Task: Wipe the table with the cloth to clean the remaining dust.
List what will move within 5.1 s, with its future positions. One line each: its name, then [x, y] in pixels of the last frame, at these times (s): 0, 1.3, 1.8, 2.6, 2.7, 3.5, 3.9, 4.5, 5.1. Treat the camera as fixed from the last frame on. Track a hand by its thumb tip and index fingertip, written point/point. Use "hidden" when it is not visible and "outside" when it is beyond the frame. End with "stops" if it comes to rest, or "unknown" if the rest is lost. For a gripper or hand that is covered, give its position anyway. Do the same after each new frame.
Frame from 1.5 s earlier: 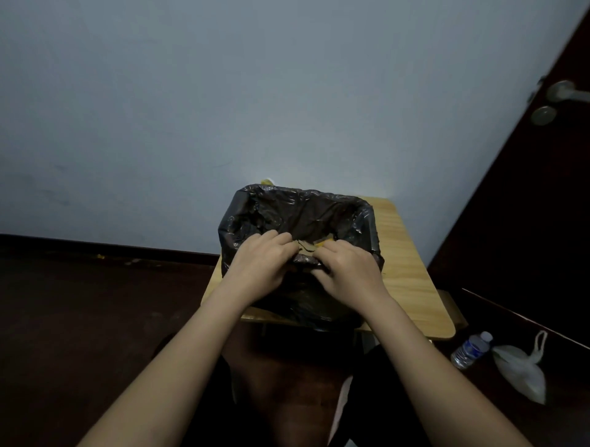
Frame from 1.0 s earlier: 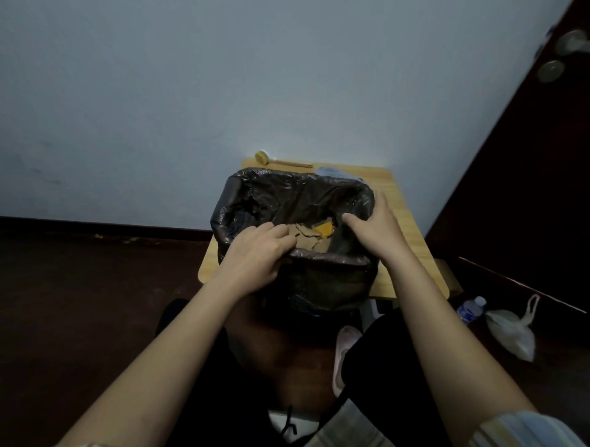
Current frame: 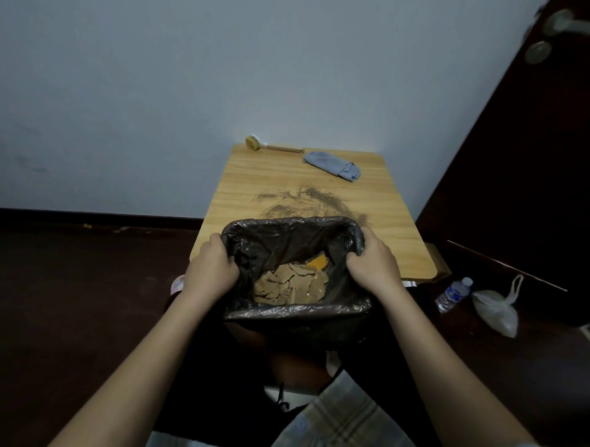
trash bin with black liner: [295, 277] [285, 321] [286, 320] [285, 317] [285, 317] [288, 329] [284, 314] [292, 215] [284, 139]
left hand: [230, 257]/[222, 251] [242, 300]/[234, 300] [242, 297]/[233, 302] [239, 293]/[233, 299] [239, 293]/[233, 299] [237, 307]/[229, 307] [224, 290]/[218, 290] [224, 179]/[225, 186] [228, 117]/[225, 128]
right hand: [350, 250]/[359, 224] [329, 306]/[339, 281] [290, 355]/[292, 335] [297, 319]/[310, 322] [316, 307]/[324, 310] [334, 306]/[343, 296] [330, 284]/[341, 272] [345, 168]/[355, 162] [339, 85]/[339, 88]

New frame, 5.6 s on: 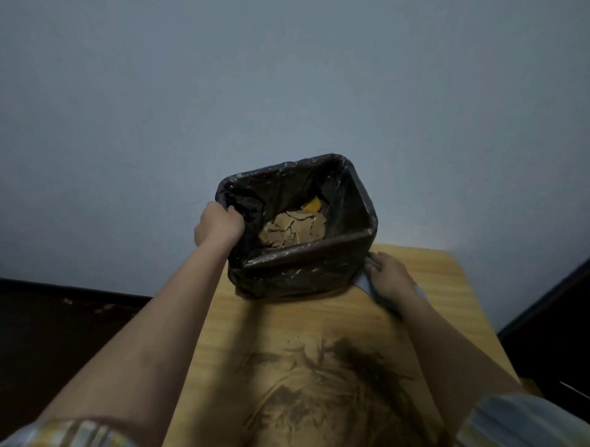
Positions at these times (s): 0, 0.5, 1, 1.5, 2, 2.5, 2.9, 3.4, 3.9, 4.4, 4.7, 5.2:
trash bin with black liner: [297, 229] [295, 223] [277, 237] [242, 352] outside outside outside outside outside outside outside outside
light blue cloth: [380, 289] [393, 270] [468, 285] outside hidden outside outside outside outside outside outside outside
left hand: [226, 205]/[221, 213] [221, 201]/[215, 210] [138, 204]/[144, 213] [5, 305]/[33, 290] outside outside outside outside outside outside outside outside
right hand: [367, 260]/[366, 252] [394, 242]/[398, 235] [458, 229]/[472, 220] [588, 206]/[586, 184] outside/[515, 415] outside outside outside outside outside outside outside

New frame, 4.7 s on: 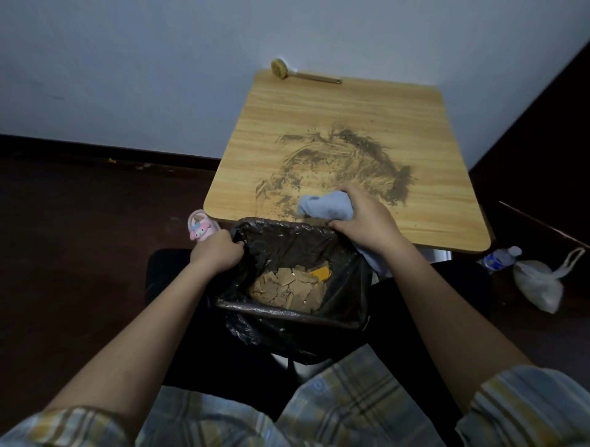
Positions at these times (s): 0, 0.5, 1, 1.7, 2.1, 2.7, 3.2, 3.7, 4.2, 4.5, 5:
trash bin with black liner: [293, 288] [301, 287] [298, 286] [301, 283] [306, 288] [301, 276] [296, 282] [293, 289] [290, 279] [287, 272] [286, 262]
light blue cloth: [336, 210] [362, 223] [358, 236] [366, 234] [366, 232] [366, 226] [359, 227] [348, 207] [337, 182] [320, 166] [304, 130]
left hand: [240, 240]/[231, 246] [252, 242]/[239, 241] [249, 241]/[237, 245] [252, 239]/[240, 243] [302, 266]/[296, 262] [302, 310]/[318, 300] [297, 314]/[312, 304] [298, 319]/[311, 310] [288, 304]/[301, 297] [284, 288]/[297, 284] [277, 274]/[287, 274]
right hand: [332, 219]/[338, 188] [352, 231]/[368, 212] [365, 251]/[364, 224] [369, 244]/[369, 214] [368, 243]/[368, 212] [366, 236]/[368, 209] [347, 235]/[364, 207] [335, 203]/[351, 192] [332, 178]/[341, 168] [316, 163]/[326, 164] [296, 122]/[305, 118]

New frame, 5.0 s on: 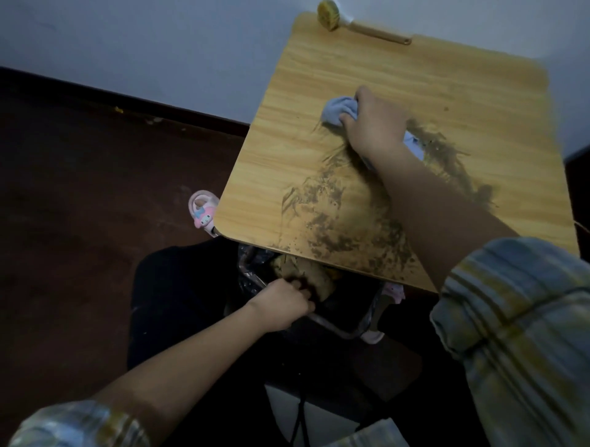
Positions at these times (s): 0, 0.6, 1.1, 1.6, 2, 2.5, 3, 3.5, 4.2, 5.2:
trash bin with black liner: [308, 289] [309, 286] [304, 287] [296, 283] [298, 288] [290, 293] [287, 290] [282, 289] [297, 291] [294, 292]
light blue cloth: [355, 120] [347, 132] [344, 129] [320, 134] [319, 201] [298, 191] [304, 195] [306, 219] [344, 168] [341, 211]
left hand: [296, 307]/[308, 304] [294, 298]/[303, 298] [293, 302]/[302, 302] [287, 294]/[295, 294] [286, 309]/[298, 303] [279, 311]/[297, 304] [279, 307]/[298, 299] [274, 306]/[292, 300] [285, 300]/[300, 297] [285, 303]/[304, 297]
right hand: [346, 108]/[359, 102] [328, 126]/[312, 125] [323, 113]/[312, 102] [298, 128]/[287, 127] [291, 203]/[272, 207] [271, 191]/[250, 194] [275, 198]/[252, 201] [284, 226]/[259, 236] [320, 157]/[308, 159] [308, 211]/[299, 211]

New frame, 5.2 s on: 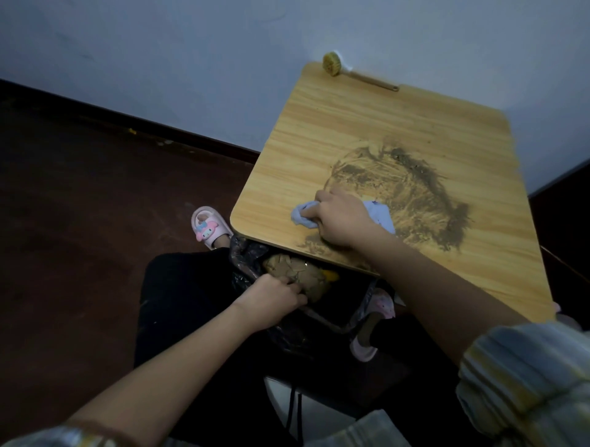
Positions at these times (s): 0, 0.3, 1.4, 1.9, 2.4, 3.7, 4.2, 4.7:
light blue cloth: [344, 217] [349, 231] [357, 222] [369, 220] [370, 222] [371, 242] [387, 232] [368, 184]
right hand: [316, 215]/[307, 216] [322, 233]/[304, 234] [332, 226]/[312, 222] [340, 219]/[325, 219] [342, 216]/[326, 215] [343, 233]/[326, 228] [363, 224]/[345, 217] [351, 170]/[342, 165]

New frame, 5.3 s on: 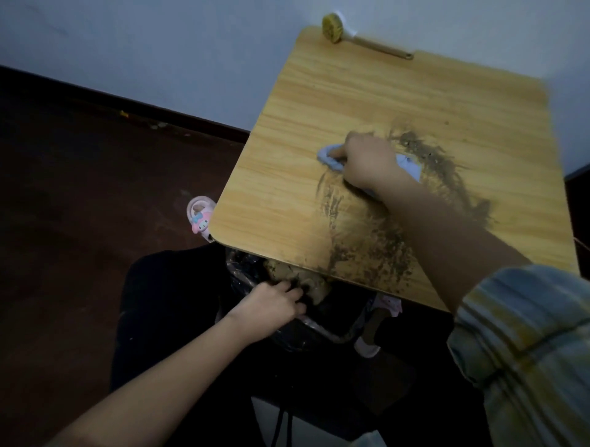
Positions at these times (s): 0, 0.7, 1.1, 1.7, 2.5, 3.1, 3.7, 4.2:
trash bin with black liner: [297, 295] [296, 297] [297, 297] [304, 300] [303, 300] [306, 303] [310, 306] [314, 307]
light blue cloth: [370, 166] [361, 186] [363, 202] [372, 221] [374, 256] [375, 239] [379, 251] [379, 259]
left hand: [283, 324]/[290, 322] [289, 307]/[304, 303] [291, 310]/[306, 306] [296, 315]/[311, 312] [295, 316]/[311, 311] [296, 318]/[313, 312] [301, 319]/[320, 312] [306, 320]/[323, 312]
right hand: [346, 157]/[336, 158] [348, 173]/[332, 180] [347, 194]/[335, 195] [348, 219]/[329, 215] [346, 247]/[333, 245] [348, 226]/[328, 218] [350, 239]/[332, 236] [348, 246]/[329, 242]

